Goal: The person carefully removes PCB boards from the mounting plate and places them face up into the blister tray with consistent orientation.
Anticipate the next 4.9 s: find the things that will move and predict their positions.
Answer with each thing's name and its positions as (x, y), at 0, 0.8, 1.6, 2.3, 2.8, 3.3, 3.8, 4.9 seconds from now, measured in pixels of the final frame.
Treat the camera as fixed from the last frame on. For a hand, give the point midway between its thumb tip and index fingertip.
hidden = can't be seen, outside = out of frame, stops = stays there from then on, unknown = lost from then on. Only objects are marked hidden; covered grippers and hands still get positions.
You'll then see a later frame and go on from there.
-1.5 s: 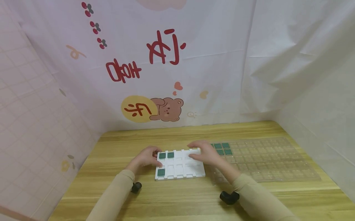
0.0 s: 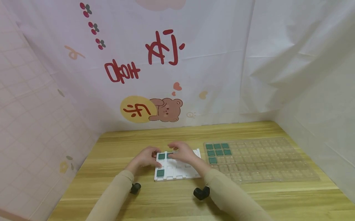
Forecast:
small green square PCB: (170, 156) (170, 156) (170, 155) (170, 154) (171, 151) (173, 148) (182, 146) (212, 152)
right hand: (168, 152) (169, 156) (169, 157) (169, 157) (169, 153) (172, 150) (181, 148) (213, 154)

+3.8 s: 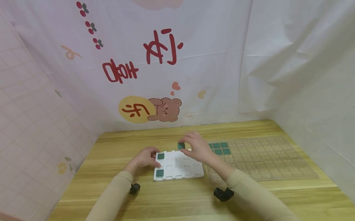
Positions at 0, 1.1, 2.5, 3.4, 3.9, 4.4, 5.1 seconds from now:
small green square PCB: (181, 146) (211, 152) (221, 158) (220, 158) hidden hidden (221, 159)
right hand: (180, 148) (212, 153) (221, 159) (220, 160) (211, 157) (197, 156) (178, 159)

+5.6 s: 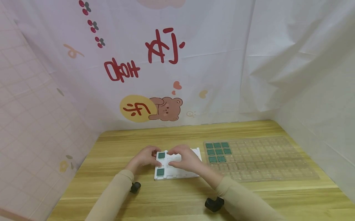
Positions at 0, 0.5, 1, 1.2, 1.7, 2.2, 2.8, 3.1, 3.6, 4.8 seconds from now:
small green square PCB: (160, 172) (160, 172) (160, 172) (160, 172) (160, 172) (160, 172) (160, 172) (161, 170) (164, 166) (181, 153)
right hand: (169, 160) (161, 169) (160, 172) (160, 172) (161, 174) (160, 174) (160, 174) (160, 172) (162, 169) (181, 155)

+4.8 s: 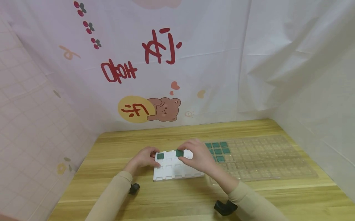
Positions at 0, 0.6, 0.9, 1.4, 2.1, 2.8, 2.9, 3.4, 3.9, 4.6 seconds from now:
small green square PCB: (180, 153) (194, 153) (207, 150) (220, 152) (228, 156) (229, 158) (229, 158) (229, 158) hidden hidden
right hand: (179, 156) (193, 154) (207, 152) (220, 154) (229, 157) (230, 159) (230, 159) (230, 159) (224, 157) (203, 154)

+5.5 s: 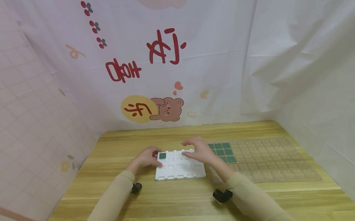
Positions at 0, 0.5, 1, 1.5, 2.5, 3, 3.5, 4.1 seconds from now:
right hand: (182, 150) (170, 150) (164, 153) (162, 156) stops

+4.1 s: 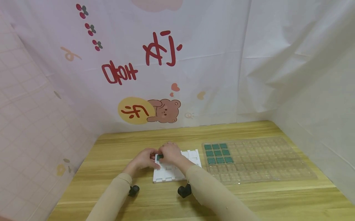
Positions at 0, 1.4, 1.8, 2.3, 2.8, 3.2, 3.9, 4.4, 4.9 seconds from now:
small green square PCB: (160, 157) (170, 151) (176, 147) (191, 148) (203, 153) (210, 162) (214, 168) stops
right hand: (159, 158) (169, 153) (176, 149) (191, 150) (204, 155) (210, 164) (215, 170) stops

